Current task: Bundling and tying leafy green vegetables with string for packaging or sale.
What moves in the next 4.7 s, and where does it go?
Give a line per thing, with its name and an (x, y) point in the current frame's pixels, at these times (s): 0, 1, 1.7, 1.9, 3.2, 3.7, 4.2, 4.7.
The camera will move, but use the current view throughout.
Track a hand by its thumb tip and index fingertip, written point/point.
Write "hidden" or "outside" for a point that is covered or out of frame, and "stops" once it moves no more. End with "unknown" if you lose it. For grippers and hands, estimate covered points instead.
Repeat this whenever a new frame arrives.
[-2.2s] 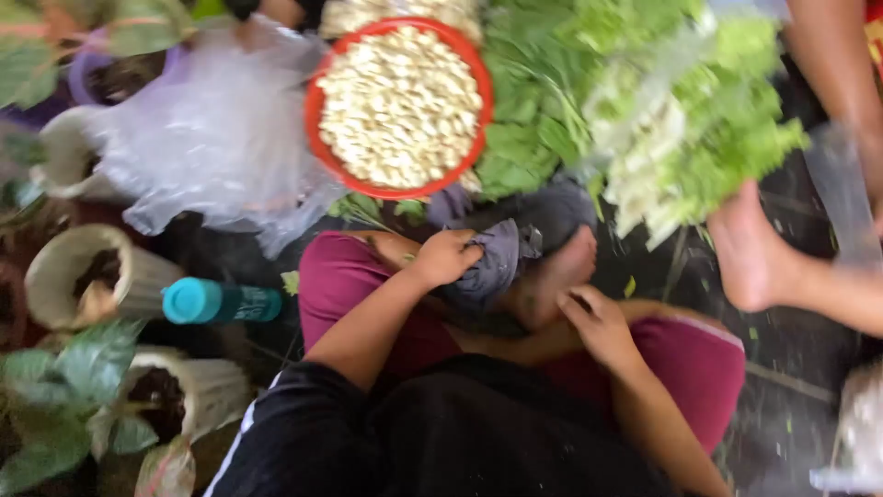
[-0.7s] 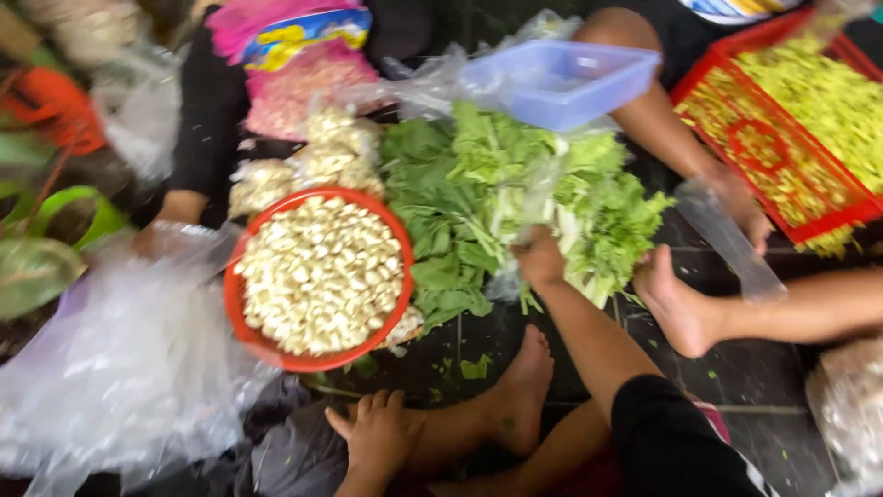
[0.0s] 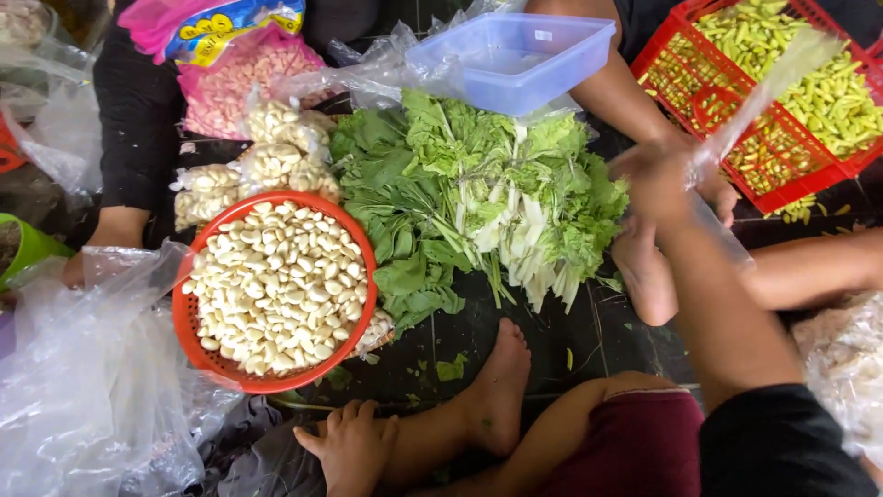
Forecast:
long clear plastic strip: (759, 99) (726, 194) stops
pale cabbage leaf bunch: (521, 242) (521, 282) (481, 368) (488, 375) (487, 373) (528, 380) (507, 374) (480, 383)
left hand: (394, 420)/(374, 410) (453, 394)/(438, 366) (472, 396)/(491, 398) (481, 401)/(490, 404) (494, 434)/(486, 454) (529, 431)/(511, 408) (513, 426)/(499, 410) (483, 426)/(477, 413)
right hand: (633, 128)/(654, 114) (529, 324)/(531, 328) (527, 416)/(527, 398) (516, 416)/(510, 409) (491, 430)/(496, 425) (508, 441)/(498, 414) (513, 432)/(504, 427) (515, 398)/(509, 397)

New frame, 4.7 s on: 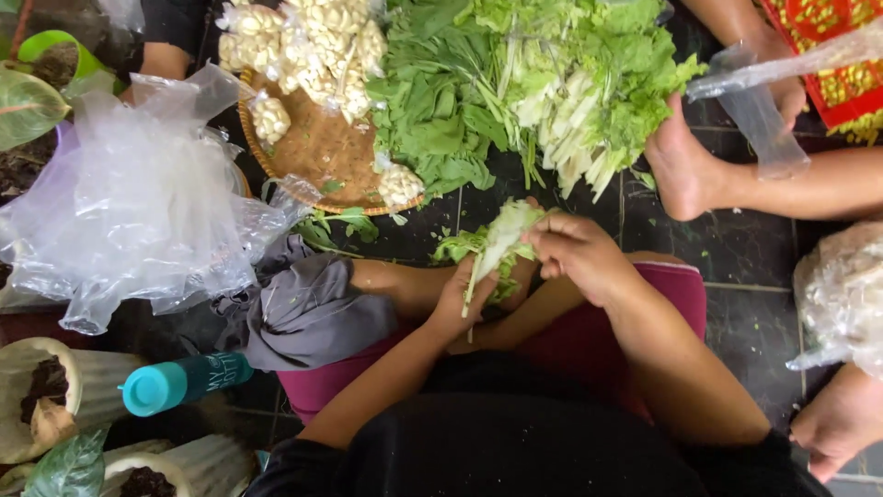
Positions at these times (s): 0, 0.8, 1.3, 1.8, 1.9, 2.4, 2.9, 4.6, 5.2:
pale cabbage leaf bunch: (497, 251) (530, 294) (532, 297) (487, 279) (488, 277) (504, 262) (628, 171) (737, 271) (737, 271)
broad green leaf bunch: hidden hidden hidden hidden hidden hidden hidden (667, 73) (630, 57)
thin tying string: hidden (532, 259) (558, 235) (584, 212) (643, 239) outside hidden hidden hidden
left hand: (496, 277)/(491, 269) (510, 324)/(484, 307) (507, 323)/(505, 298) (487, 337)/(480, 276) (486, 334)/(477, 270) (502, 295)/(502, 257) (675, 214)/(648, 193) (537, 295)/(534, 289) (504, 245)/(506, 237)
right hand: (532, 243)/(527, 243) (540, 238)/(531, 251) (535, 203)/(527, 203) (585, 200)/(579, 199) (639, 211)/(641, 205) outside (713, 352)/(722, 347) (621, 130)/(631, 113) (608, 97)/(623, 86)

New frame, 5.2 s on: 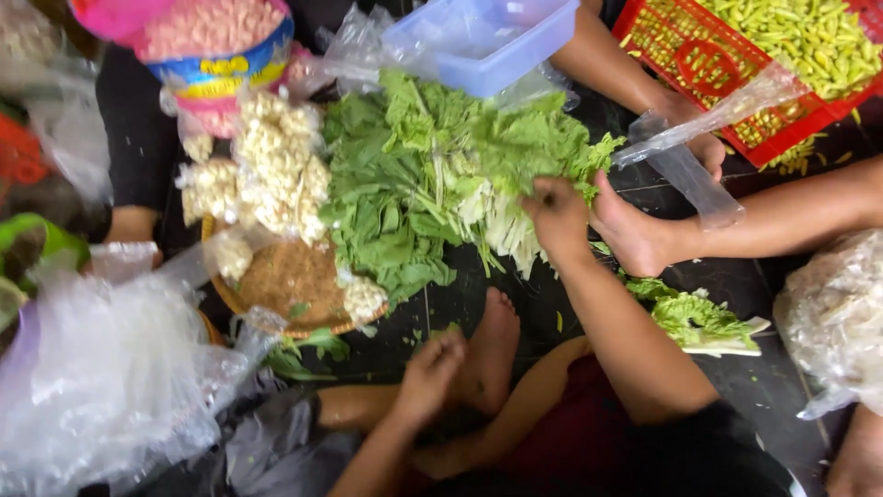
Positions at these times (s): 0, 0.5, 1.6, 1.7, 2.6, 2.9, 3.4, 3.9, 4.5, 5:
broad green leaf bunch: (531, 159) (446, 306) (440, 306) (443, 308) (433, 313) (431, 315) (417, 314) (426, 318) (412, 306) (443, 293)
thin tying string: hidden (466, 383) (456, 368) (460, 372) hidden hidden (440, 415) (513, 386) (641, 336) (687, 437)
left hand: (459, 348)/(463, 335) (476, 345)/(468, 366) (465, 351)/(460, 339) (468, 353)/(462, 337) (462, 352)/(454, 334) (466, 353)/(459, 338) (449, 348)/(444, 338) (471, 358)/(443, 341) (426, 358)/(414, 332) (437, 329)/(427, 326)
right hand: (520, 195)/(533, 182) (496, 336)/(490, 326) (494, 350)/(486, 340) (497, 338)/(489, 330) (493, 348)/(481, 352) (479, 362)/(476, 356) (486, 411)/(479, 415) (466, 352)/(467, 347) (766, 377)/(756, 368) (683, 475)/(697, 481)

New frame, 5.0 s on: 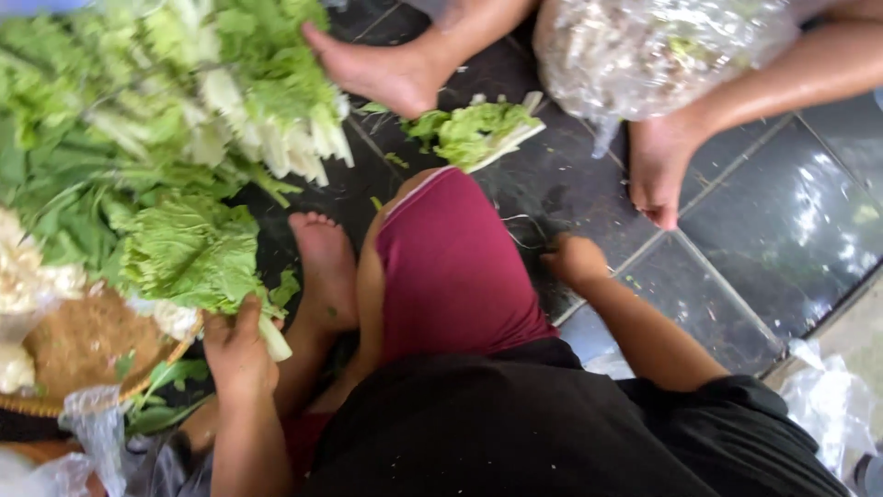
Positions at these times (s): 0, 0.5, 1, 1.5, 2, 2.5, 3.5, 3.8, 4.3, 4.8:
broad green leaf bunch: (200, 262) (239, 226) (353, 188) (399, 132) (378, 162) stops
pale cabbage leaf bunch: hidden hidden hidden hidden (268, 89) (248, 63) (244, 304) (253, 299) (259, 293) (243, 302)
thin tying string: (521, 232) (724, 301) (705, 234) stops
left hand: (247, 294)/(240, 297) (278, 270)/(281, 282) (434, 281)/(404, 242) (394, 289)/(376, 255) (356, 299)/(354, 277) (336, 308)/(327, 289) (272, 325)/(277, 288) (262, 318)/(260, 286) (266, 313)/(259, 294) (264, 309)/(251, 299)
right hand: (545, 258)/(558, 255) (728, 259)/(770, 241) (440, 206)/(449, 174) (474, 126)/(450, 100) (339, 79)/(282, 27) (229, 60)/(235, 67) (257, 306)/(253, 314) (258, 290)/(244, 294) (253, 275)/(254, 272) (265, 310)/(264, 305)

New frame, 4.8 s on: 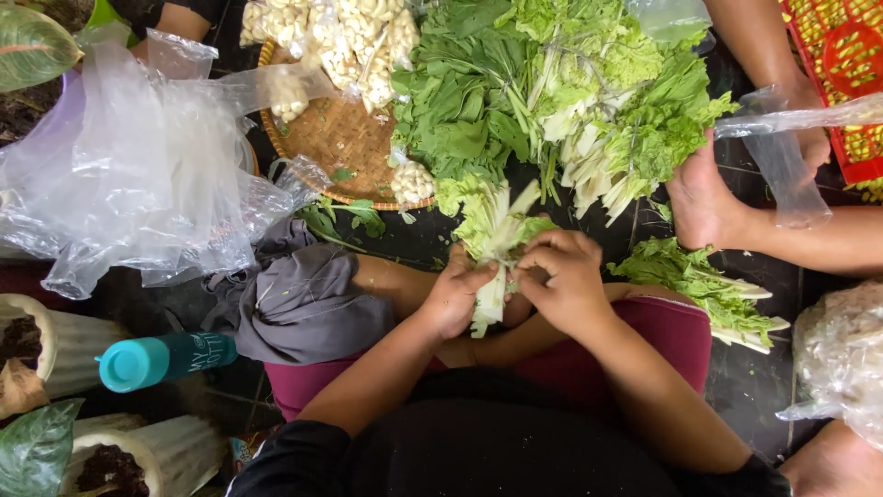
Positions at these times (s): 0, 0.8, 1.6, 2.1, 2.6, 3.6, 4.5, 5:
pale cabbage leaf bunch: (494, 242) (503, 238) (471, 222) (601, 240) (693, 311) (700, 309) (720, 319) (720, 319)
green leaf bunch with white stalks: hidden hidden hidden hidden (562, 30) (562, 30) (556, 82) (497, 221)
thin tying string: (508, 260) hidden (733, 372) hidden hidden hidden hidden hidden
left hand: (500, 260)/(484, 241) (504, 278)/(484, 252) (473, 254)/(454, 228) (589, 297)/(583, 241) (680, 423)/(707, 296) (584, 352)/(585, 305) (478, 207)/(474, 194) (533, 246)/(504, 260)
right hand: (515, 266)/(520, 263) (504, 262)/(514, 271) (872, 449)/(866, 453) (744, 407)/(749, 389) (650, 328)/(674, 295) (729, 323)/(710, 285) (563, 129)/(562, 115) (538, 236)/(530, 221)

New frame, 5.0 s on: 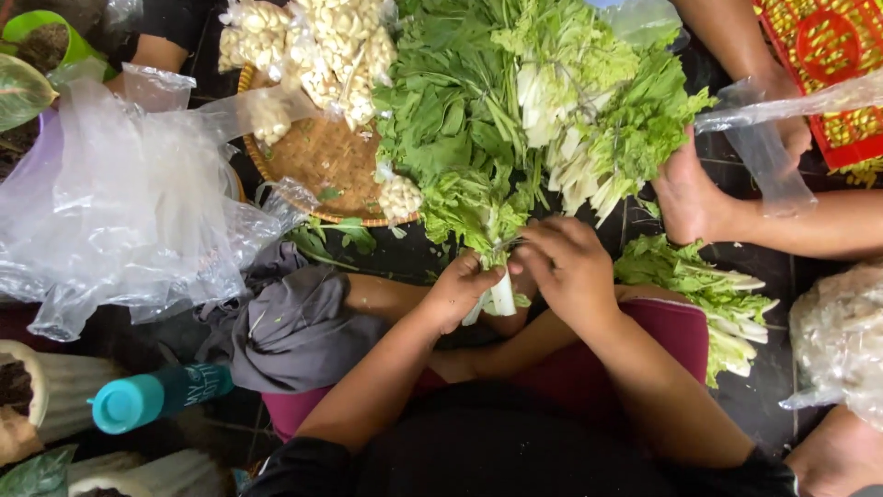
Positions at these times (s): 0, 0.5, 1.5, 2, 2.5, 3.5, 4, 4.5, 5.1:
green leaf bunch with white stalks: (483, 235) (493, 244) (488, 236) (486, 239) (503, 258) (655, 276) (770, 209) (724, 264) (724, 264)
thin tying string: (497, 248) (507, 270) (524, 304) (550, 279) (591, 240) hidden hidden hidden hidden
left hand: (520, 257)/(493, 273) (501, 276)/(491, 289) (492, 287)/(483, 262) (483, 283)/(481, 276) (497, 297)/(492, 278) (624, 322)/(636, 320) (657, 378)/(681, 324) (569, 329)/(570, 290) (521, 278)/(522, 266)
right hand: (525, 246)/(516, 231) (554, 229)/(557, 232) (513, 284)/(512, 287) (526, 296)/(520, 296) (751, 255)/(754, 178) (724, 401)/(717, 364) (717, 283)/(750, 259) (625, 196)/(618, 197) (611, 159)/(608, 163)

